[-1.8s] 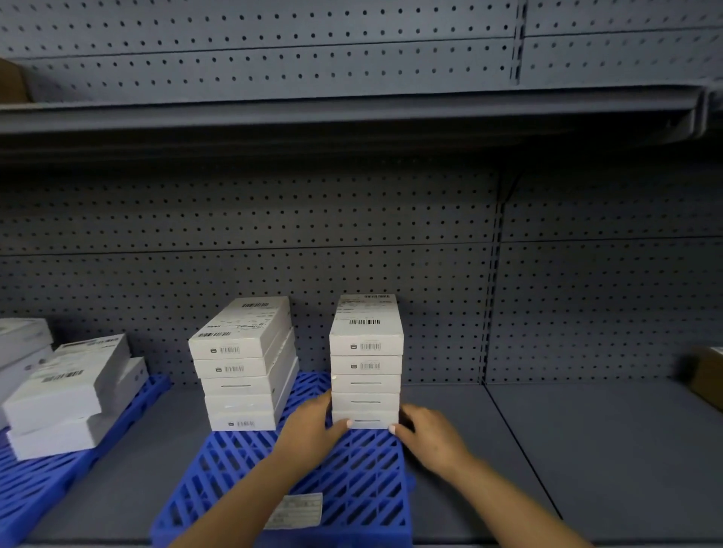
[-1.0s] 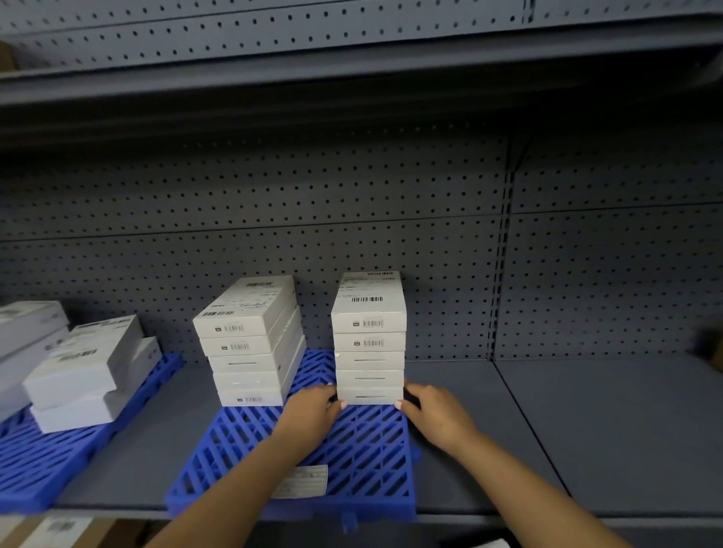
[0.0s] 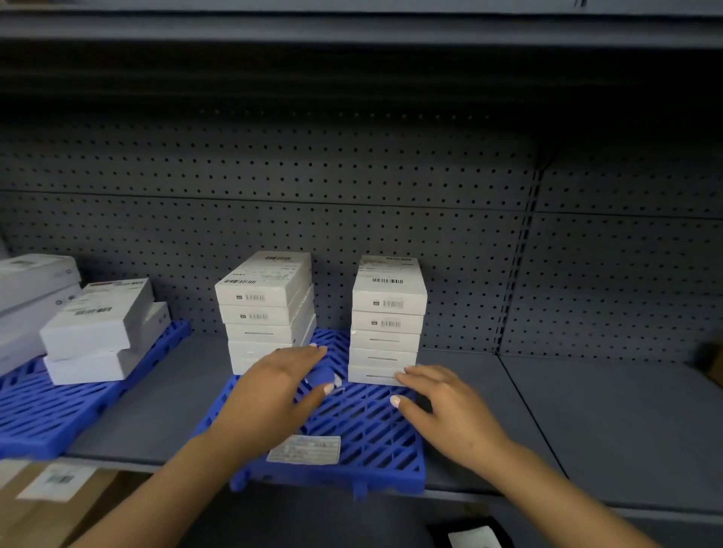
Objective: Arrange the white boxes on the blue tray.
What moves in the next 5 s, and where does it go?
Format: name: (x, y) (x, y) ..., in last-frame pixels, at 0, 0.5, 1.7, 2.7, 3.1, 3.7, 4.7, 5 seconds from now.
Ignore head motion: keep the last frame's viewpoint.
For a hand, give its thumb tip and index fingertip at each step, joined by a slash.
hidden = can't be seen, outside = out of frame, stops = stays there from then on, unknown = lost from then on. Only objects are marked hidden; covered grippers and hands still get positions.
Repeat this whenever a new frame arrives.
stack of two white boxes: (104, 331) (104, 331) (97, 328) (91, 325) (94, 324) (116, 329) (108, 327) (91, 327)
left hand: (337, 383)/(324, 342) (207, 377)/(210, 345) (69, 366)/(72, 320) (65, 354)/(70, 314) (101, 341)/(103, 320) (64, 348)/(90, 318) (82, 337)/(115, 316) (57, 329)/(84, 311)
right hand: (393, 393)/(392, 361) (235, 383)/(242, 344) (93, 361)/(110, 309) (81, 356)/(100, 308) (110, 327)/(132, 295) (145, 331)/(164, 292) (158, 340)/(149, 305) (116, 359)/(105, 316)

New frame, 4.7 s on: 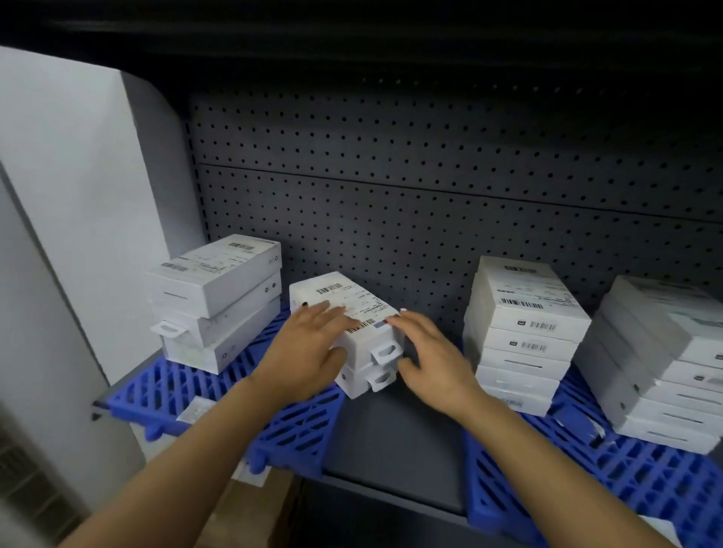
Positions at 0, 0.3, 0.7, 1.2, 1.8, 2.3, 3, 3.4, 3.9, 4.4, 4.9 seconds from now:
stack of two white boxes: (348, 331) (341, 333) (335, 327) (322, 321) stops
stack of three white boxes: (216, 302) (216, 302) (216, 302) (216, 302) (216, 302) (216, 302) (216, 302) (216, 302) (216, 302) (220, 304) (234, 306)
left hand: (341, 345)/(353, 320) (326, 336)/(322, 310) (324, 343)/(313, 315) (302, 329)/(310, 303) (303, 322)/(315, 295) (295, 327)/(301, 287) (282, 339)/(300, 289) (249, 338)/(270, 279) (154, 300)/(164, 246) (175, 321)/(159, 264) (184, 359)/(191, 313)
right hand: (405, 354)/(389, 312) (378, 375)/(362, 324) (358, 379)/(354, 328) (344, 348)/(334, 325) (360, 346)/(342, 321) (340, 354)/(352, 325) (342, 354)/(350, 302) (341, 352)/(347, 296) (199, 319)/(200, 266) (202, 314)/(194, 264) (207, 353)/(237, 299)

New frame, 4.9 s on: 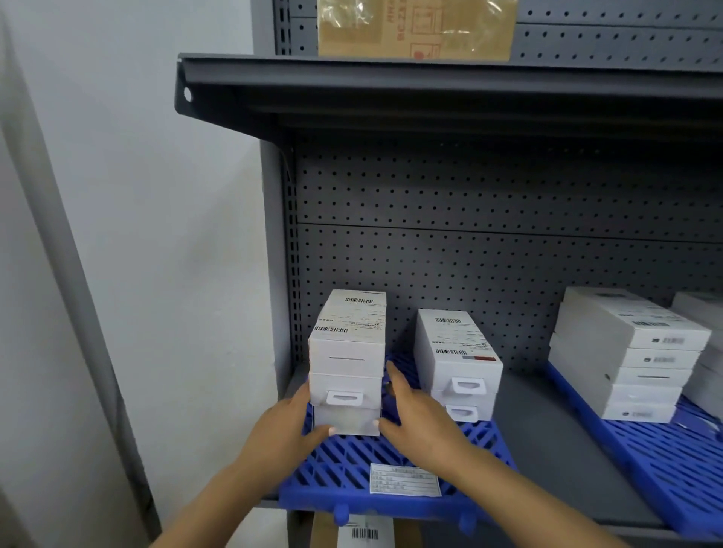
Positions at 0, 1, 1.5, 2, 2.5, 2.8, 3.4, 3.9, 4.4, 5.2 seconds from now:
stack of three white boxes: (348, 362) (358, 348) (358, 346) (357, 346) (357, 346) (356, 346) (357, 348) (349, 347) stops
left hand: (335, 424)/(326, 374) (334, 395)/(322, 344) (340, 362)/(322, 300) (334, 348)/(334, 310) (336, 349)/(341, 311) (333, 349)/(342, 312) (331, 394)/(329, 360) (326, 384)/(331, 372) (327, 384)/(333, 373) (328, 357)/(313, 304)
right hand: (373, 413)/(387, 353) (383, 386)/(391, 339) (381, 354)/(374, 308) (384, 358)/(381, 307) (380, 358)/(377, 311) (379, 360)/(374, 312) (372, 392)/(380, 371) (360, 386)/(365, 367) (363, 384)/(364, 368) (385, 359)/(384, 311)

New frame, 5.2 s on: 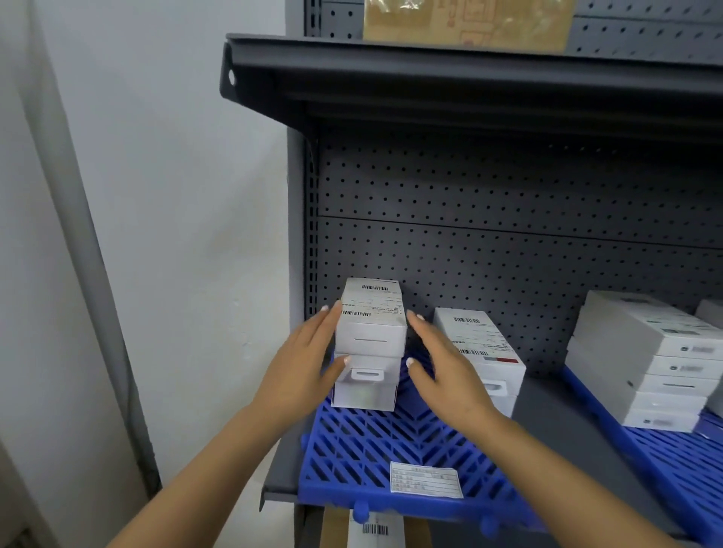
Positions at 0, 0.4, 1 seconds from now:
left hand: (350, 353)/(336, 299) (362, 368)/(367, 318) (445, 380)/(445, 337)
right hand: (408, 358)/(409, 308) (396, 354)/(393, 314) (491, 393)/(487, 350)

